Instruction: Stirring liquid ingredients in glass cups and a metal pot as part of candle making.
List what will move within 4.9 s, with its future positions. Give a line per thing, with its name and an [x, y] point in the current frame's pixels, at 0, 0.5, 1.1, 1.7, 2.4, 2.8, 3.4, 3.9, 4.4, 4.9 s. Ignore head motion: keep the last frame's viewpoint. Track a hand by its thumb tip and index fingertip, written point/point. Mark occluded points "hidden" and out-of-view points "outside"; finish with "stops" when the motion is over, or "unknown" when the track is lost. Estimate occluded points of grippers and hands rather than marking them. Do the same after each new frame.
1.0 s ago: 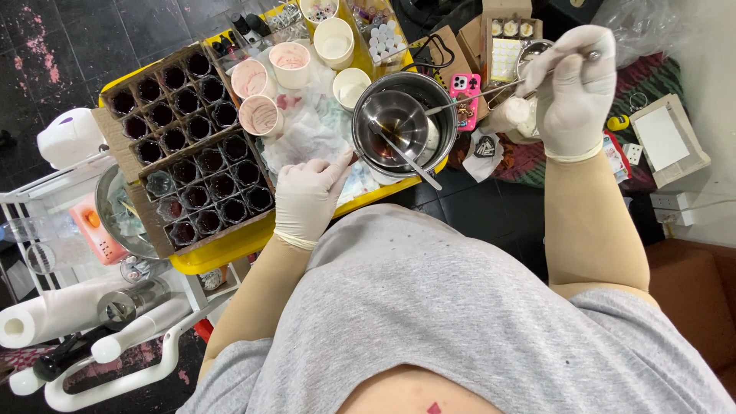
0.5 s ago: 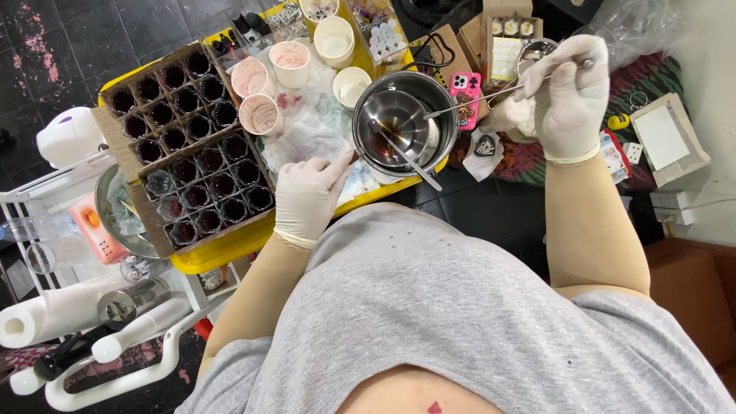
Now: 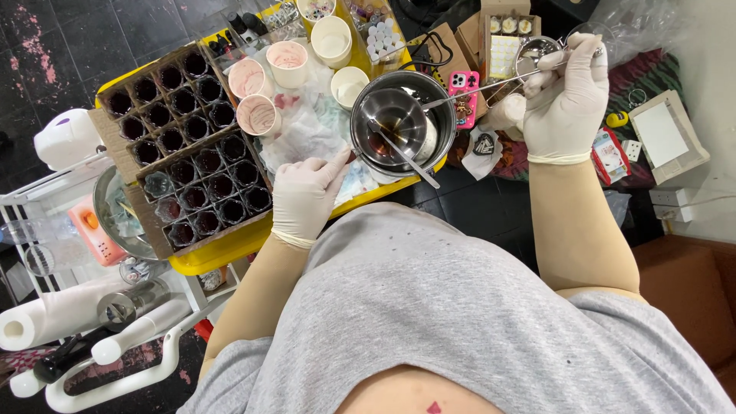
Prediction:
long thin metal stirring rod: [508, 79] [494, 92] [499, 89] [509, 87] [515, 57] [381, 40] [330, 47] [346, 45] stops
left hand: [344, 171]/[349, 148] [343, 170]/[349, 149] [344, 170]/[350, 150] [344, 170]/[350, 150] [346, 172]/[340, 146] [345, 178]/[335, 150] [328, 189]/[298, 148] [308, 196]/[283, 163] [306, 193]/[284, 160] [304, 190]/[284, 157]
right hand: [598, 44]/[570, 49] [556, 62]/[541, 53] [568, 70]/[549, 48] [583, 54]/[560, 50] [601, 23]/[570, 24] outside [307, 21]/[315, 19] [321, 24]/outside [317, 23]/outside [327, 26]/[346, 3]

